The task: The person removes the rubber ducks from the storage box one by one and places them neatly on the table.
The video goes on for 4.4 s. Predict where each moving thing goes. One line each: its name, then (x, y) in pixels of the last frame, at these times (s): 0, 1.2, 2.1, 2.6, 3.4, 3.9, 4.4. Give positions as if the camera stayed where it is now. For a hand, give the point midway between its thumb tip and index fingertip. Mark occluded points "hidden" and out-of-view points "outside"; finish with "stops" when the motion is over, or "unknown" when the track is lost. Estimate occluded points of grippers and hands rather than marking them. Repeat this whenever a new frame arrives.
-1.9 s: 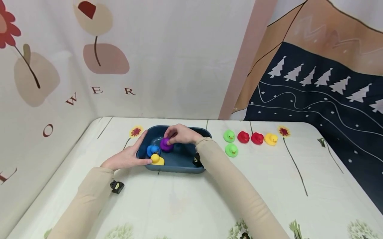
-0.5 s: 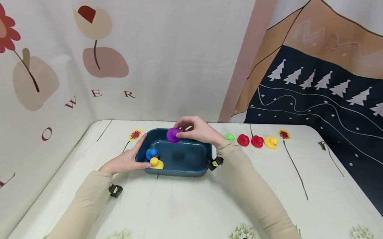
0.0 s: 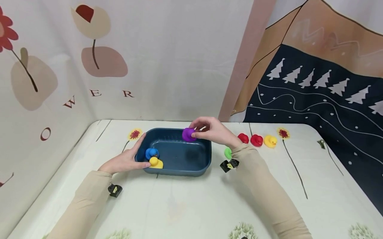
purple rubber duck: (189, 135) (222, 146) (240, 149) (246, 152) stops
right hand: (185, 132) (220, 144) (237, 147) (243, 149) (244, 151) (244, 150) (244, 142)

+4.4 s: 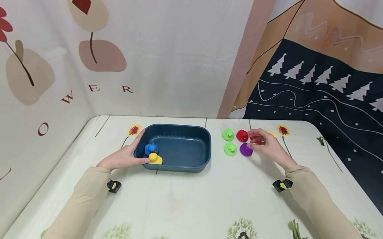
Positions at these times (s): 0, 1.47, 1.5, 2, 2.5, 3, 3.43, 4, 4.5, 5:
right hand: (244, 139) (209, 149) (207, 150) (192, 155) (176, 158) (164, 153) (159, 153) (151, 157) (149, 158) (153, 159)

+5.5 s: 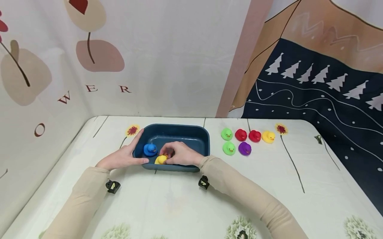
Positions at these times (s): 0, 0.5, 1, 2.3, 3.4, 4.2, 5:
yellow rubber duck: (161, 160) (165, 158) (172, 155) (206, 145) (236, 145) (257, 139) (260, 147)
right hand: (157, 160) (160, 157) (168, 154) (203, 142) (234, 142) (256, 137) (258, 144)

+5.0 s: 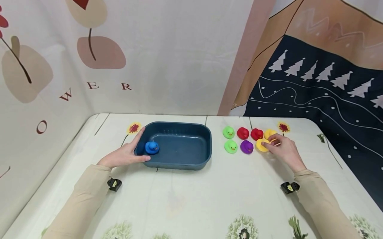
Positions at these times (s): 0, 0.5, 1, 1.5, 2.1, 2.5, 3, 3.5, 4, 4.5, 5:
right hand: (261, 142) (260, 145) (260, 146) (263, 140) (256, 136) (250, 136) (241, 136) (229, 138) (216, 139) (201, 139) (185, 142)

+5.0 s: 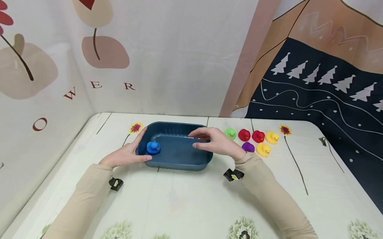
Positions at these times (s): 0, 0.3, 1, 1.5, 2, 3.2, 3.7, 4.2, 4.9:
blue rubber duck: (153, 147) (153, 147) (153, 147) (153, 147) (153, 147) (153, 149) (155, 153) (154, 145) (162, 137)
right hand: (186, 142) (179, 143) (158, 140) (153, 136) (153, 139) (149, 147) (149, 150) (150, 142) (159, 135)

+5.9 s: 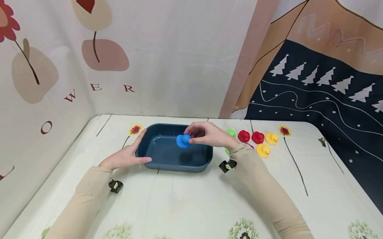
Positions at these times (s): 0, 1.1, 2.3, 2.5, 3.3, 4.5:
blue rubber duck: (184, 141) (213, 136) (245, 137) (251, 139) (265, 141) (278, 146)
right hand: (182, 138) (212, 132) (244, 135) (250, 136) (264, 137) (278, 144)

